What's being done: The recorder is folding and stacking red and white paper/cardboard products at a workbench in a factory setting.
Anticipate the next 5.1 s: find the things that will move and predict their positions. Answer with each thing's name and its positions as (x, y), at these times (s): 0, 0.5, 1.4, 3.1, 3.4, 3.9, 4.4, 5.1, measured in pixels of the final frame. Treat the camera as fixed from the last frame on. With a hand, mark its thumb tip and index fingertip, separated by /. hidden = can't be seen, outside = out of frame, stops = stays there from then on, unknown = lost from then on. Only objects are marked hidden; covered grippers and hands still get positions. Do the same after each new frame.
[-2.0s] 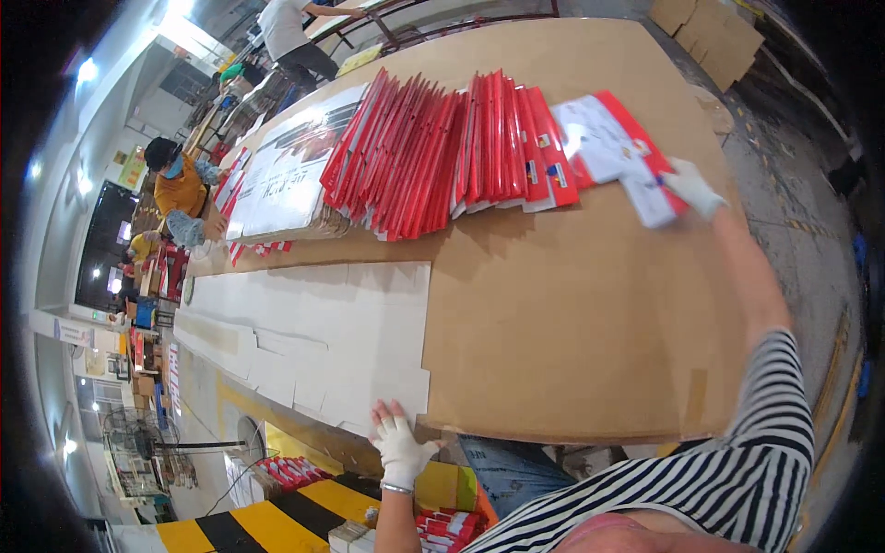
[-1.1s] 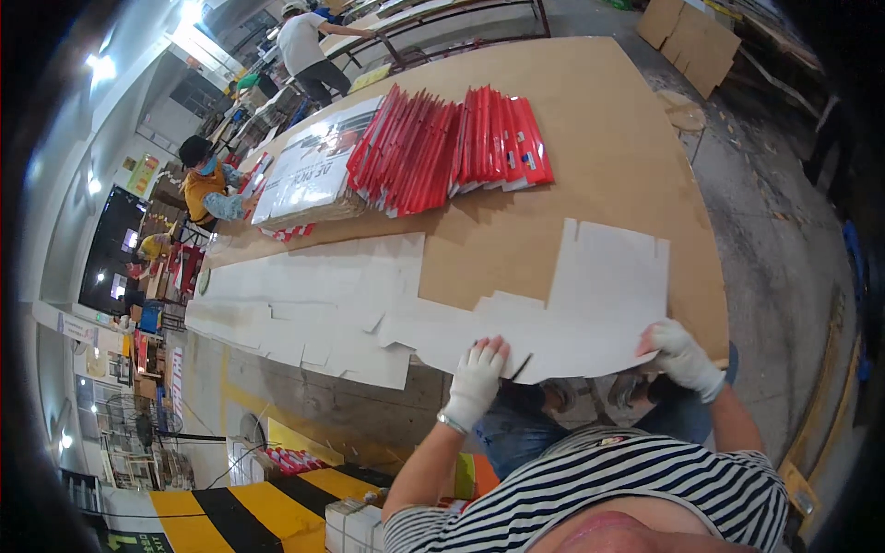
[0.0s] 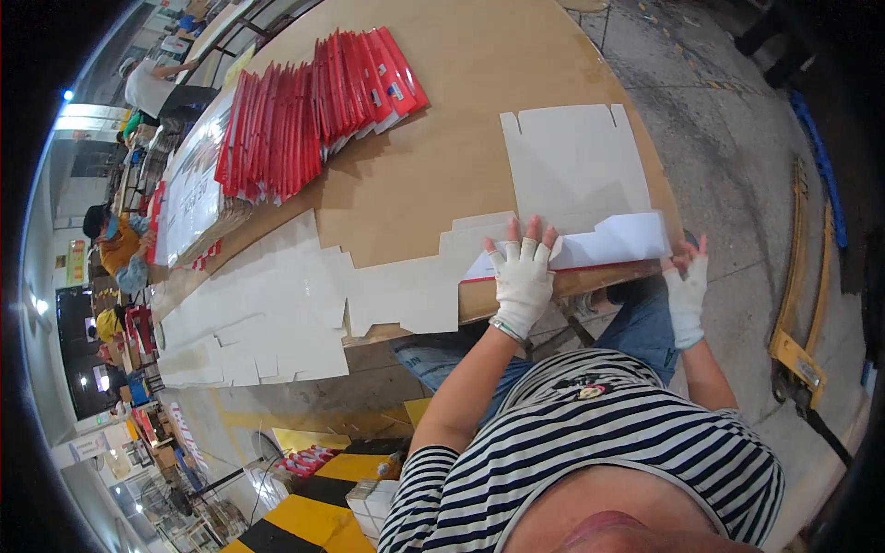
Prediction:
red and white carton blank: (539, 221) (617, 231) (538, 204) (554, 207) (555, 206) (555, 207) (561, 209) (450, 57)
left hand: (551, 270)/(548, 231) (602, 310)/(602, 255) (461, 310)/(464, 295) (493, 297)/(490, 256) (503, 291)/(493, 252) (505, 291)/(491, 252) (517, 236)/(479, 208) (375, 372)/(324, 347)
right hand: (655, 262)/(685, 234) (643, 274)/(640, 270) (632, 239)/(617, 211) (587, 302)/(534, 264) (560, 288)/(533, 273) (560, 291)/(534, 274) (594, 322)/(589, 302) (489, 63)/(485, 60)

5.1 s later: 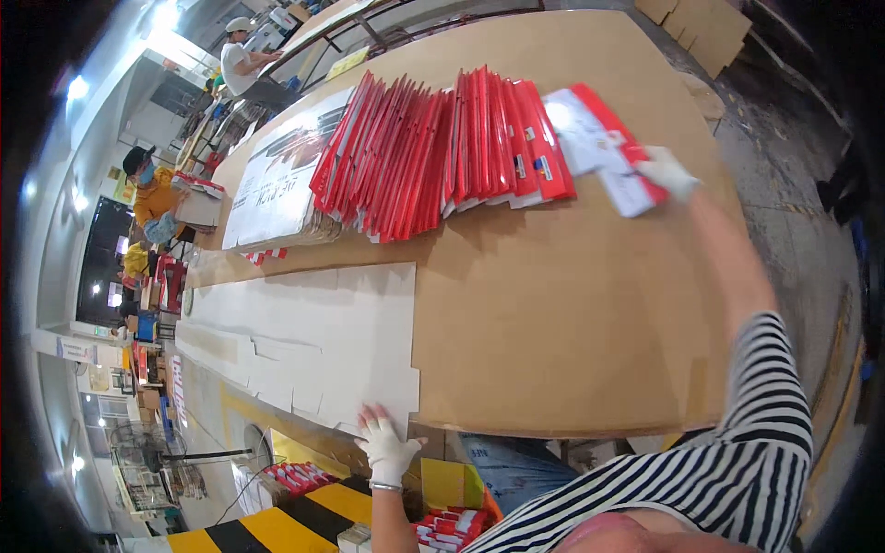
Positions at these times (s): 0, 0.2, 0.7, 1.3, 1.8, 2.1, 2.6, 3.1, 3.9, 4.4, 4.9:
red and white carton blank: (600, 145) (543, 139) (563, 141) stops
red and white carton blank: (346, 343) (338, 351) (543, 388) (631, 384) (635, 366) (681, 393) (657, 341) (655, 348) (656, 364) (666, 366) (677, 354)
left hand: (424, 442)/(377, 402) (395, 438)/(373, 415) (537, 458)/(536, 414) (571, 401)/(574, 383) (623, 399)/(633, 372) (668, 435)/(686, 394) (643, 455)/(662, 402) (543, 424)/(555, 410) (511, 425)/(514, 386) (527, 374)/(487, 356) (580, 403)/(594, 366)
right hand: (632, 164)/(625, 157) (558, 168)/(559, 157) (618, 431)/(612, 430) (708, 431)/(709, 414) (715, 405)/(744, 385) (674, 435)/(669, 421) (690, 394)/(695, 369) (701, 386)/(698, 361) (634, 431)/(628, 401) (640, 425)/(632, 398) (650, 411)/(633, 391)

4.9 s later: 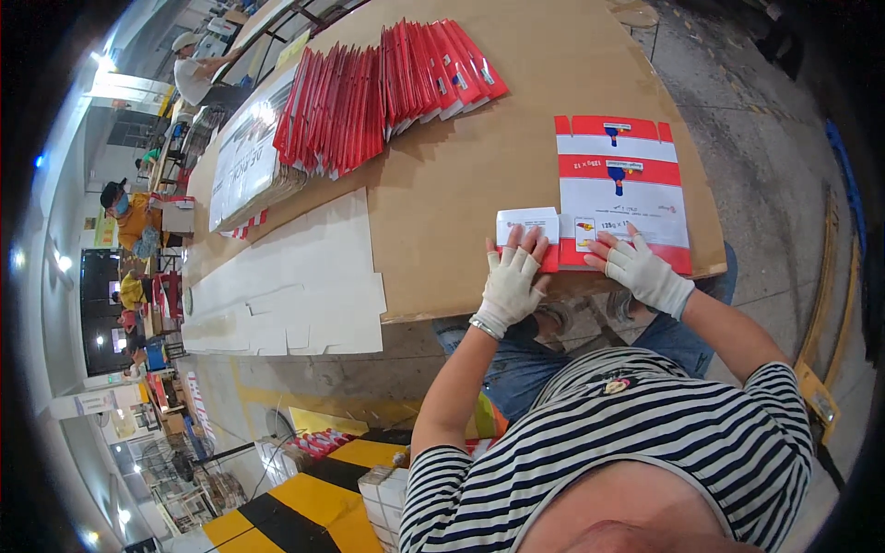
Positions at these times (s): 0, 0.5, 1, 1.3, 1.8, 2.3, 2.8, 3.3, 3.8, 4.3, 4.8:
red and white carton blank: (614, 203) (611, 204) (614, 201) (649, 213) (559, 69) (474, 64) stops
red and white carton blank: (311, 276) (311, 276) (311, 276) (311, 276) (311, 276) (310, 278) (525, 245) (579, 231) (578, 215) (651, 222) (572, 206)
left hand: (543, 279)/(545, 237) (549, 276)/(545, 239) (559, 234)/(542, 197) (602, 256)/(583, 229) (415, 334)/(369, 297) (369, 337)/(361, 325) (486, 319)/(477, 277) (536, 273)/(533, 254) (590, 269)/(591, 237) (633, 310)/(643, 259) (583, 334)/(580, 284)
right hand: (614, 276)/(590, 256) (610, 285)/(587, 266) (612, 287)/(593, 268) (641, 322)/(638, 311) (624, 84)/(614, 72) (488, 161)/(476, 136) (636, 280)/(630, 273) (681, 285)/(686, 260) (688, 269)/(710, 247) (668, 276)/(667, 276) (649, 249)/(636, 223)

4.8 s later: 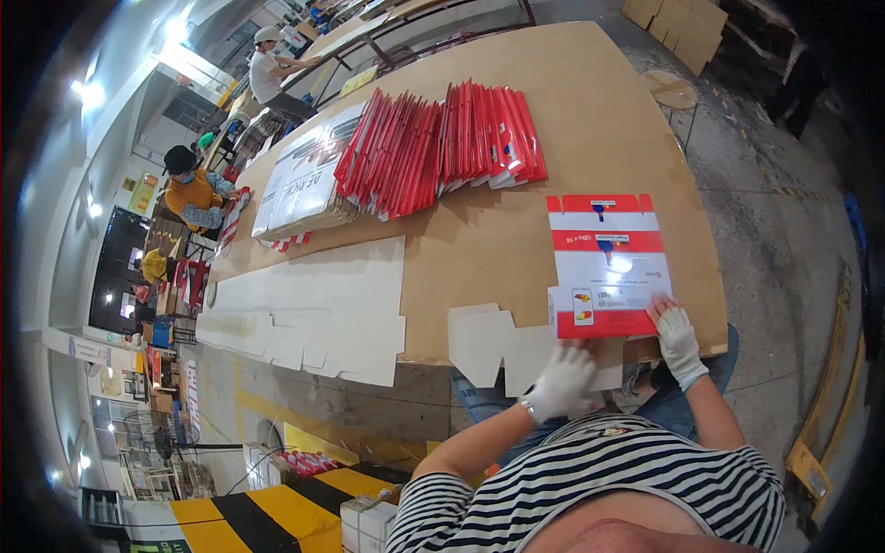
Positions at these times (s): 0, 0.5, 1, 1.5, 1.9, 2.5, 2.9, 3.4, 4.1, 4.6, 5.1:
red and white carton blank: (595, 283) (599, 280) (599, 282) (608, 289) (614, 285) (615, 281) (617, 280) (615, 277) (605, 156) (533, 134) (533, 134)
red and white carton blank: (340, 311) (340, 311) (340, 311) (340, 311) (340, 311) (340, 311) (340, 311) (340, 311) (340, 311) (358, 307) (552, 325)
left hand: (587, 402)/(592, 356) (517, 355)/(523, 345) (550, 342)/(533, 303) (490, 353)/(436, 321) (519, 322)/(494, 299) (558, 345)/(555, 307) (559, 346)/(555, 310) (574, 298)/(554, 263) (429, 385)/(387, 341) (399, 372)/(398, 362) (506, 368)/(510, 338)
right hand: (659, 329)/(649, 305) (672, 326)/(662, 298) (634, 354)/(620, 317) (604, 368)/(593, 332) (616, 356)/(596, 332) (613, 349)/(593, 331) (611, 351)/(593, 332) (629, 360)/(618, 342) (666, 170)/(659, 159) (515, 250)/(502, 222) (665, 358)/(660, 351)

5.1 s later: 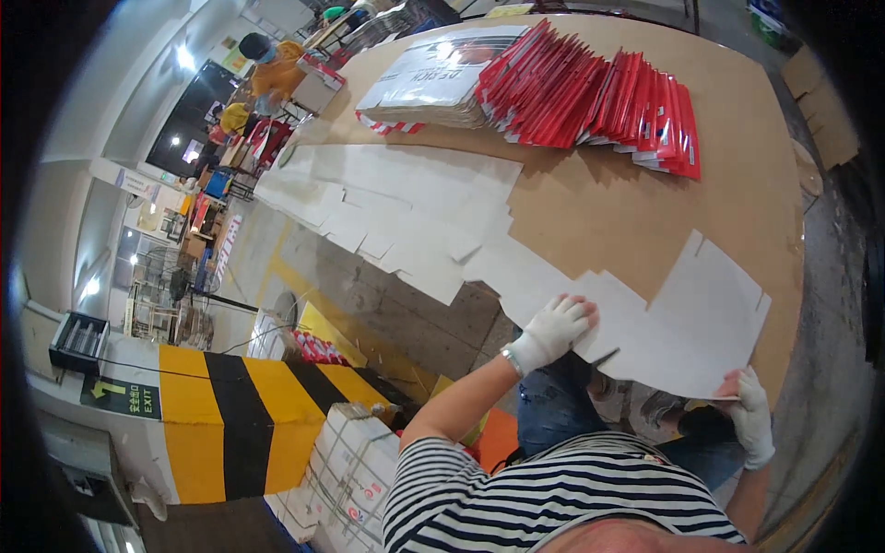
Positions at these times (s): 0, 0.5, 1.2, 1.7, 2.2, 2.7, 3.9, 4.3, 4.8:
red and white carton blank: (643, 318) (675, 329) (715, 372) (707, 307) (701, 306) (699, 309) (714, 319) (709, 318) (706, 321)
left hand: (575, 338)/(595, 311) (634, 363)/(650, 342) (686, 413)/(714, 378) (671, 426)/(704, 379) (597, 334)/(609, 324) (631, 346)/(634, 291) (631, 346)/(654, 309) (636, 345)/(653, 309) (644, 343)/(655, 302)
right hand: (722, 404)/(723, 395) (730, 422)/(750, 397) (690, 415)/(681, 409) (728, 394)/(741, 367) (736, 389)/(743, 356) (668, 379)/(673, 344) (683, 377)/(674, 349) (673, 379)/(667, 353) (672, 381)/(666, 354)

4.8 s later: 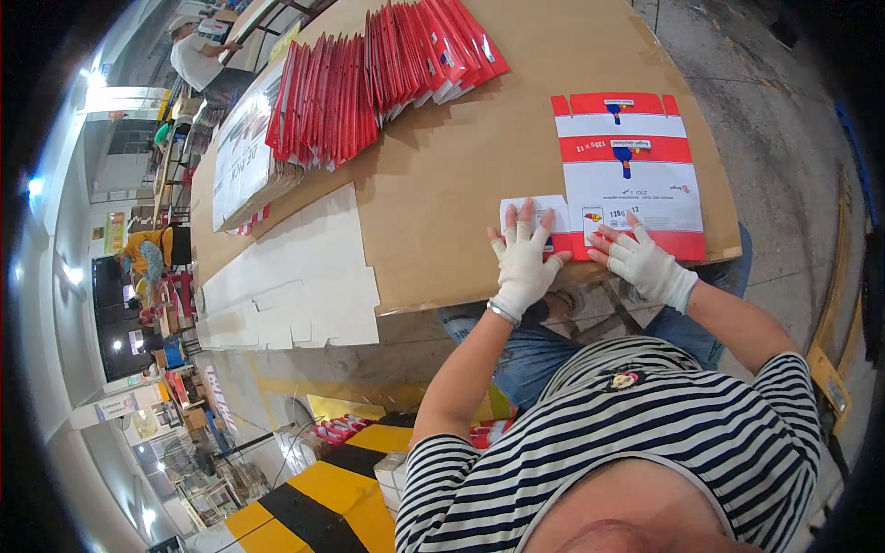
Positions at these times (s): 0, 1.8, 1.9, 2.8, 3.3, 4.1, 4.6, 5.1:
red and white carton blank: (619, 187) (477, 28) stops
red and white carton blank: (304, 272) (354, 283) (364, 277) (527, 274) (611, 229) (679, 225) (617, 190) (631, 171)
left hand: (566, 255)/(549, 212) (360, 326)/(357, 326) (366, 324)/(362, 323) (477, 296)/(479, 279) (592, 295)/(599, 276) (664, 285)/(660, 234) (555, 297)/(556, 267) (555, 247)/(542, 219)
right hand: (618, 271)/(593, 251) (541, 221)/(515, 208) (527, 257)/(492, 246) (678, 262)/(667, 256) (708, 261)/(722, 236) (715, 242)/(717, 228) (696, 222)/(686, 198) (696, 243)/(686, 199)

